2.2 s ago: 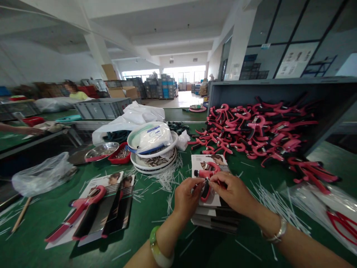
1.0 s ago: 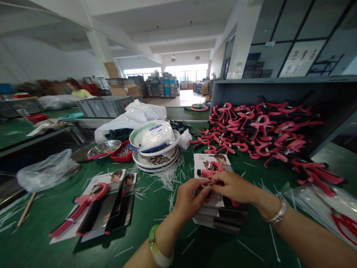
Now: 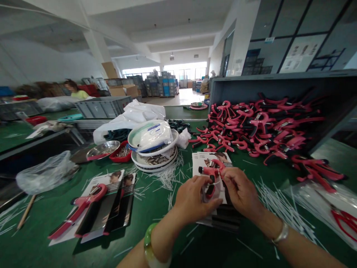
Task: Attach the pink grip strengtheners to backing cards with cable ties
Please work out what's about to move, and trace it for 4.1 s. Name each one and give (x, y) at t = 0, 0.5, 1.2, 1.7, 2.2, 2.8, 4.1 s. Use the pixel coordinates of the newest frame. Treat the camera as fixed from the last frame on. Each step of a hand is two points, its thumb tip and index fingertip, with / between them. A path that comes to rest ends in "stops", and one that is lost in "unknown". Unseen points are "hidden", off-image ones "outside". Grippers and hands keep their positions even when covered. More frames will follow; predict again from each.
printed backing card: (218, 188) (215, 182) (218, 181) (222, 184) (224, 187) (222, 187) (220, 190)
red-handled scissors: (340, 217) (340, 217) (340, 217) (340, 217) (343, 219) (254, 192) (254, 190)
white cable tie: (218, 176) (205, 183) (212, 185) (213, 189) (215, 188) hidden (208, 185)
left hand: (215, 194)/(212, 183) (203, 186)/(202, 178) (205, 183)/(202, 178) (205, 183)/(206, 182) (214, 182)/(211, 182) (214, 176)/(211, 183) (190, 164)/(188, 162)
right hand: (228, 178)/(225, 181) (214, 188)/(214, 193) (218, 186)/(218, 192) (268, 181)/(263, 182) (331, 214)/(340, 220) (237, 194)/(238, 192) (242, 197)/(243, 194)

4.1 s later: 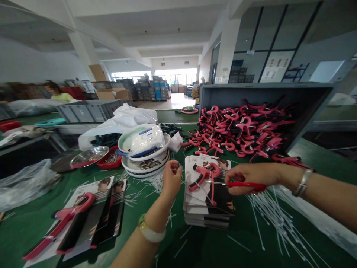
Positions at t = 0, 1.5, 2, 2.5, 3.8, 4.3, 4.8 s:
pink grip strengthener: (206, 176) (206, 176) (145, 189) (69, 206) stops
printed backing card: (209, 188) (210, 186) (149, 198) (79, 211) stops
red-handled scissors: (237, 185) hidden (335, 205) stops
printed backing card: hidden hidden (206, 182) (206, 182) (201, 169) (208, 165) (208, 174)
white cable tie: hidden hidden hidden hidden (251, 174) (235, 181) (234, 182)
left hand: (181, 166)/(180, 164) (191, 184)/(189, 181) unknown

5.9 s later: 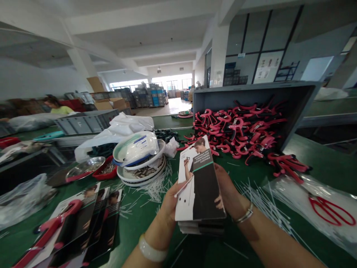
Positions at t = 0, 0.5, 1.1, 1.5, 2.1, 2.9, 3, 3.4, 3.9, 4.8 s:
printed backing card: (200, 181) (175, 181) (179, 180) (195, 180) (203, 183) (196, 180) (196, 180) (195, 178) (197, 189) (201, 183)
white cable tie: hidden (167, 172) (172, 172) (184, 169) (201, 165) hidden hidden hidden hidden hidden
white cable tie: hidden hidden hidden hidden hidden hidden (225, 179) (228, 171) (212, 194) (193, 190)
left hand: (188, 183)/(192, 178) (177, 181)/(177, 180) (180, 182)/(182, 181) (185, 186)/(187, 177) (196, 184)/(196, 174) (188, 189)/(183, 177) (187, 193)/(183, 181) (186, 190)/(180, 175) (185, 199)/(181, 182) (184, 191)/(183, 184)

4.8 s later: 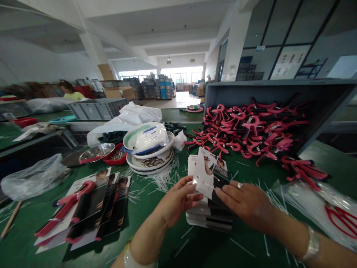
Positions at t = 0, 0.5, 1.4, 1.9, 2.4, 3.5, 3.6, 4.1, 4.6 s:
printed backing card: (213, 179) (224, 180) (219, 183) (221, 174) (231, 167) (210, 175) (211, 176) stops
white cable tie: (206, 185) (209, 184) (204, 197) (212, 168) (229, 170) (195, 179) (195, 175) (210, 189) (212, 191)
left hand: (196, 185)/(195, 178) (206, 187)/(199, 177) (216, 195)/(210, 192) (212, 167)/(214, 169) (230, 165)/(228, 173) (193, 177)/(193, 179) (192, 175)/(193, 177) (195, 184)/(192, 172) (195, 185)/(192, 170)
right hand: (230, 194)/(219, 192) (233, 193)/(221, 192) (220, 211)/(213, 193) (231, 187)/(224, 172) (242, 178)/(242, 166) (203, 197)/(196, 190) (202, 195)/(195, 189) (239, 161)/(236, 156) (213, 149)/(213, 148)

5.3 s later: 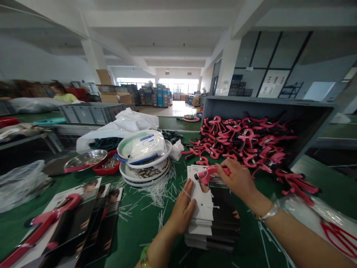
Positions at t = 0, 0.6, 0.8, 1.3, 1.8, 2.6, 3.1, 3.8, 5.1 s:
printed backing card: (212, 195) (211, 199) (212, 201) stops
pink grip strengthener: (213, 173) (207, 190) (207, 190) (208, 190) (208, 191) (207, 190) stops
white cable tie: (187, 194) (197, 189) (201, 188) (210, 184) (214, 183) (208, 180) (206, 178) (204, 179) (201, 179)
left hand: (195, 201)/(194, 182) (189, 187)/(190, 177) (195, 171)/(195, 167) (211, 179)/(215, 179) (209, 181)/(214, 183) (210, 179)/(211, 180) (207, 177)/(208, 177) (205, 188)/(204, 181) (200, 178)/(197, 173)
right hand: (218, 165)/(221, 170) (220, 200)/(215, 194) (214, 196)/(211, 195) (212, 186)/(210, 190) (211, 185)/(210, 191) (210, 185)/(209, 184) (209, 182)/(206, 182) (211, 181)/(208, 178) (217, 204)/(215, 205)

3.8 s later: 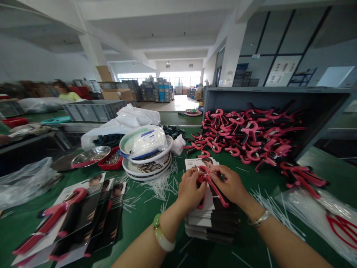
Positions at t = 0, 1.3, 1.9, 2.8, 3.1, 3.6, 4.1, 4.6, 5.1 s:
white cable tie: hidden hidden (197, 195) (201, 189) (201, 189) (201, 190) (201, 189) (203, 190) (208, 190)
left hand: (204, 182)/(204, 175) (199, 173)/(196, 167) (195, 191)/(196, 189) (194, 192)/(200, 189) (193, 192)/(199, 189) (194, 192)/(200, 189) (194, 192)/(200, 189) (198, 192)/(203, 190) (205, 192)/(207, 191)
right hand: (210, 175)/(208, 172) (216, 198)/(215, 199) (206, 199)/(206, 200) (205, 192)/(204, 182) (205, 192)/(203, 181) (205, 191)/(202, 181) (205, 192)/(202, 182) (204, 193)/(198, 180) (213, 192)/(206, 193)

